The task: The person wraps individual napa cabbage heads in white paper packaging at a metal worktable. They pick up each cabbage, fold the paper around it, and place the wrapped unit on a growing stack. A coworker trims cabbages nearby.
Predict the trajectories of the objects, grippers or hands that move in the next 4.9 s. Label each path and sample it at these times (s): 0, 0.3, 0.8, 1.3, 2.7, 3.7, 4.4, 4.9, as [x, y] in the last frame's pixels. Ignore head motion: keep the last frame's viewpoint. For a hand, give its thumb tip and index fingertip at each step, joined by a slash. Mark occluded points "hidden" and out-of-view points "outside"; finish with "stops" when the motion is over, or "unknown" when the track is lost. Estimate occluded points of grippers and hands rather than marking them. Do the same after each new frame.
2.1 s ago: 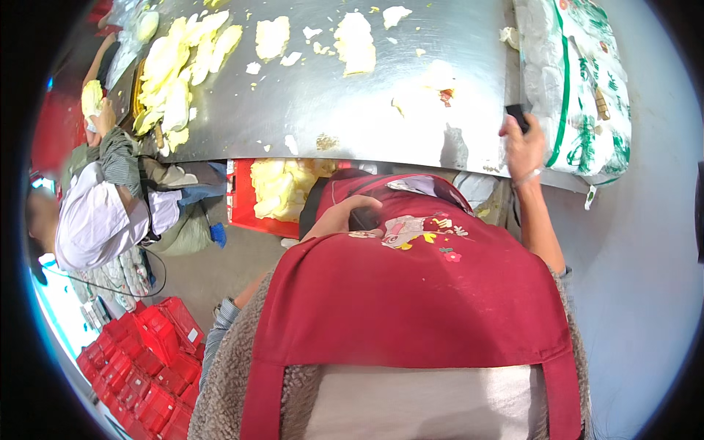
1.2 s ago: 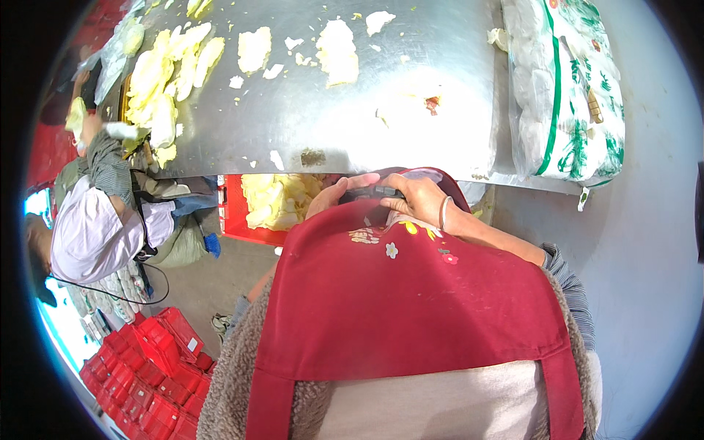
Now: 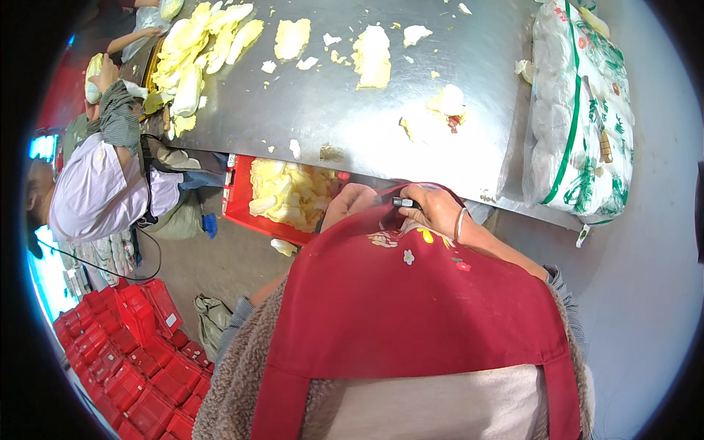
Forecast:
small black device: [400, 202] [392, 200] [303, 198] [391, 200] hidden hidden hidden hidden
left hand: [370, 190]/[374, 196] [380, 190]/[381, 189] [283, 160]/[309, 161] [366, 179]/[376, 190] [372, 209]/[378, 198] [288, 207]/[289, 206] [323, 162]/[323, 159] [508, 374]/[505, 368]
right hand: [400, 214]/[403, 199] [398, 211]/[401, 195] [387, 260]/[365, 245] [392, 208]/[393, 197] [439, 240]/[431, 216] [476, 261]/[464, 266] [546, 382]/[536, 375] [469, 229]/[469, 231]

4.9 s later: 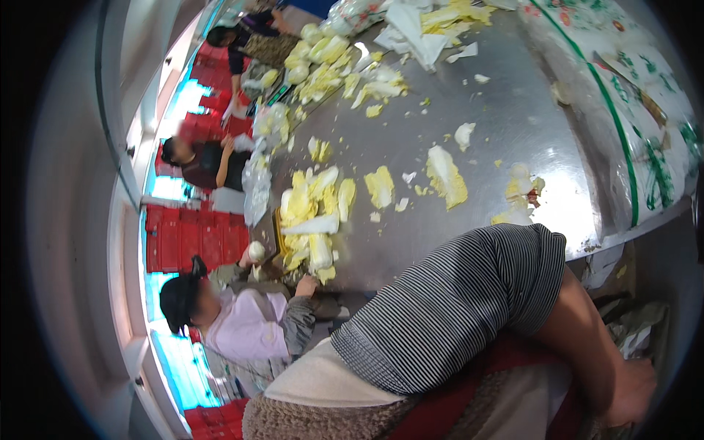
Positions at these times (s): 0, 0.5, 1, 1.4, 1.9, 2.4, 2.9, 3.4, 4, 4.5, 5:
wooden-handled knife: [636, 93] [636, 93] [636, 93] [636, 93] [636, 93] [647, 58] hidden [626, 65] [543, 74] [598, 118] hidden
green-printed plastic bag of cabbages: [621, 115] [621, 115] [621, 115] [621, 115] [621, 115] [621, 115] [616, 82] [576, 96] [483, 94] [451, 97] [444, 112]
left hand: [624, 421]/[625, 414] outside [521, 256]/[539, 233] [438, 284]/[444, 279] [332, 216]/[331, 218] [525, 175]/[528, 185] [574, 111]/[586, 117] [514, 93]/[531, 103] [430, 161]/[445, 164] [465, 163]/[463, 125] [455, 233]/[435, 240]
right hand: [571, 292]/[574, 292] [562, 235]/[568, 233] [539, 274]/[536, 267] [456, 296]/[458, 294] [559, 143]/[550, 129] [662, 85]/[662, 76] [672, 83]/[664, 87] [653, 118]/[652, 128] [534, 83]/[546, 98] [601, 125]/[612, 121] [501, 168]/[505, 155]

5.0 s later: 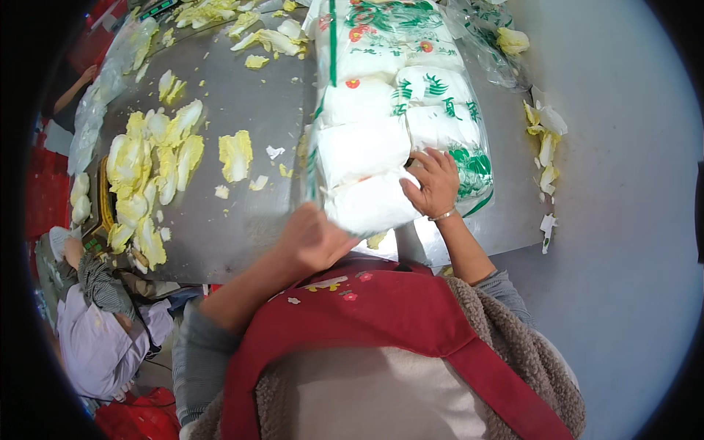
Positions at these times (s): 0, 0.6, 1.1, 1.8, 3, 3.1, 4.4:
napa cabbage head: [371, 202] [368, 232] [300, 245] [274, 250] [208, 163] [202, 153] [170, 143]
napa cabbage head: [363, 148] [363, 148] [363, 148] [363, 148] [363, 148] [363, 148] [330, 217]
white wrapping paper with red sticker: [371, 202] [367, 232] [301, 239] [283, 236] [155, 120] [169, 81] [523, 127]
white wrapping paper with red sticker: [363, 148] [363, 148] [363, 148] [363, 148] [363, 148] [363, 148] [330, 219]
left hand: [352, 243]/[326, 248] [333, 226]/[337, 218] [206, 245]/[250, 198] [266, 252]/[292, 218] [196, 198]/[219, 182] [195, 196]/[218, 185] [309, 237]/[338, 206]
right hand: [405, 181]/[410, 170] [390, 226]/[398, 196] [357, 270]/[354, 210] [302, 241]/[300, 202] [208, 38]/[222, 57] outside/[248, 12] [354, 237]/[358, 198]

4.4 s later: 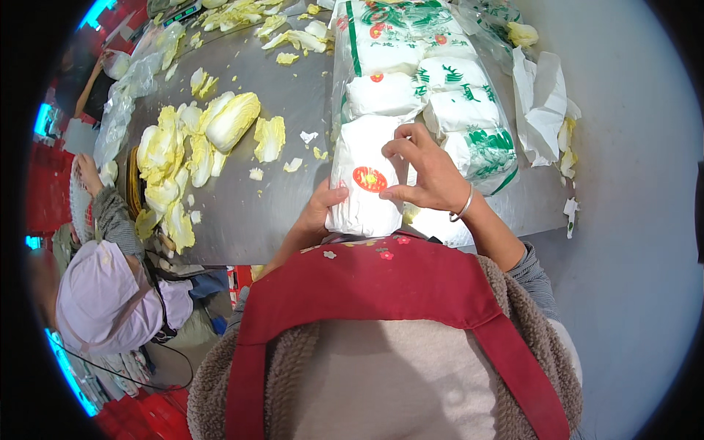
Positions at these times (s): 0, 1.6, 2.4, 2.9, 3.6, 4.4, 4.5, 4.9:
napa cabbage head: [366, 176] [329, 190] [244, 109] stops
napa cabbage head: [385, 96] [385, 96] [385, 96] [394, 86] [391, 153] [354, 182] [351, 180] [351, 187]
white wrapping paper with red sticker: [366, 176] [328, 183] [481, 22] [498, 78] stops
white wrapping paper with red sticker: [385, 96] [385, 96] [385, 96] [393, 88] [390, 153] [356, 181] [352, 179] [357, 187]
left hand: [347, 191]/[373, 169] [296, 207]/[315, 190] [324, 144]/[313, 120] [385, 114]/[373, 71] [355, 153]/[381, 151] [331, 168]/[351, 158] [330, 169]/[338, 156] [326, 175]/[344, 164]
right hand: [389, 191]/[392, 155] [355, 160]/[356, 156] [562, 65]/[560, 68] [422, 160]/[423, 148] [424, 147]/[412, 138] [383, 201]/[393, 190] [382, 201]/[393, 189] [410, 169]/[413, 166]

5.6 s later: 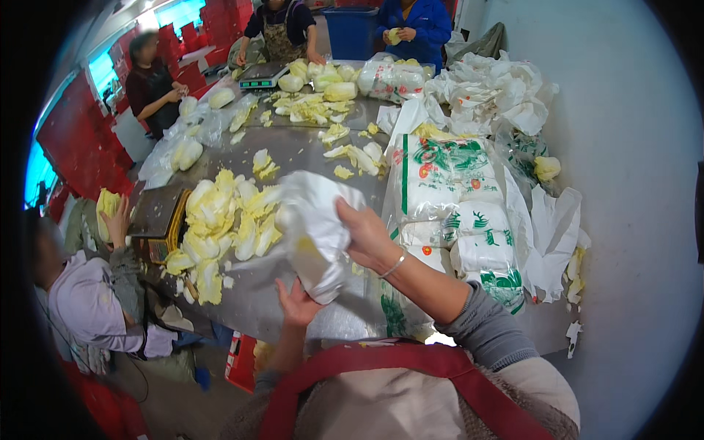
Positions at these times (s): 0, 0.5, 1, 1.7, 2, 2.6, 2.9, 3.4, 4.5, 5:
green-printed plastic bag of cabbages: [453, 225] [453, 225] [451, 243] [443, 236] [434, 238] [450, 248] stops
napa cabbage head: [311, 255] [280, 253] stops
napa cabbage head: [430, 200] [430, 200] [430, 200] [430, 200] [430, 200] [437, 230] [431, 230] [399, 290] [327, 271] [347, 230]
white wrapping paper with red sticker: [319, 225] [541, 146] [532, 221] [532, 221] [532, 221] [532, 221] [532, 221] [532, 221] [532, 221] hidden
white wrapping paper with red sticker: hidden hidden [424, 200] [424, 200] [424, 200] [437, 231] [431, 230] [399, 290] [342, 251] [549, 158]
left hand: [279, 279]/[310, 268] [273, 261]/[291, 263] [430, 246]/[433, 234] [357, 164]/[355, 165] [359, 189]/[353, 187] [423, 246]/[413, 223] [414, 235]/[412, 228] [384, 282]/[398, 280] [303, 273]/[333, 264] [395, 251]/[396, 243]
right hand: [338, 202]/[323, 205] [576, 166]/[561, 152] [469, 288]/[461, 288] [431, 222]/[435, 204] [427, 217]/[421, 184] [437, 248]/[448, 240] [438, 239]/[438, 233] [415, 295]/[422, 262] [363, 219]/[355, 224] [573, 183]/[554, 183]

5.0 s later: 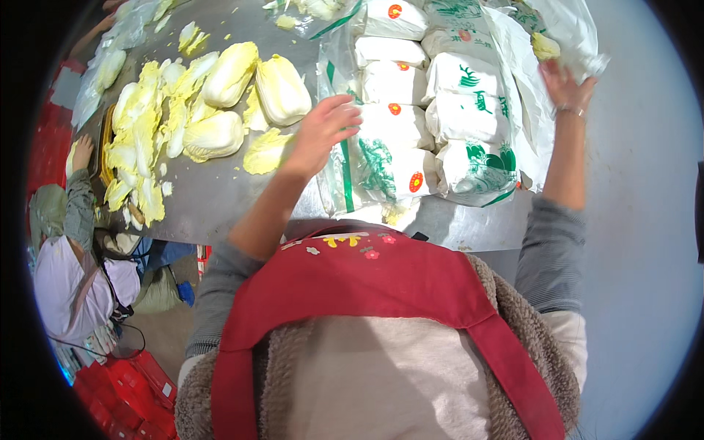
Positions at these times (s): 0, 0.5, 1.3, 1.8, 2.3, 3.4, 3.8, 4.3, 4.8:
napa cabbage head: [394, 126] [372, 139] [378, 143] [271, 181] [245, 139] [229, 75] [229, 75] [229, 75] hidden
napa cabbage head: [400, 173] [400, 173] [400, 173] [400, 173] [400, 173] [391, 147] [365, 154] [292, 158] [245, 108]
white wrapping paper with red sticker: [561, 33] [542, 122] stops
white wrapping paper with red sticker: [394, 126] [371, 140] [374, 143] [241, 125] outside [478, 22] stops
white wrapping paper with red sticker: [400, 173] [400, 173] [400, 173] [400, 173] [400, 173] [391, 147] [365, 154] [301, 152] [231, 58]
left hand: [348, 110]/[350, 98] [368, 126]/[353, 128] [363, 150]/[363, 124] [237, 178]/[275, 160] [249, 157]/[251, 154] [388, 174]/[377, 133] [366, 182]/[344, 137] [253, 174]/[286, 150] [181, 161]/[212, 157]
right hand: [591, 72]/[562, 61] [409, 165]/[406, 156] [377, 158]/[388, 155] [262, 11]/[265, 20] [643, 31]/[637, 28] [390, 183]/[411, 162] [386, 168]/[390, 159] [330, 141]/[326, 143] [217, 23]/[217, 36]

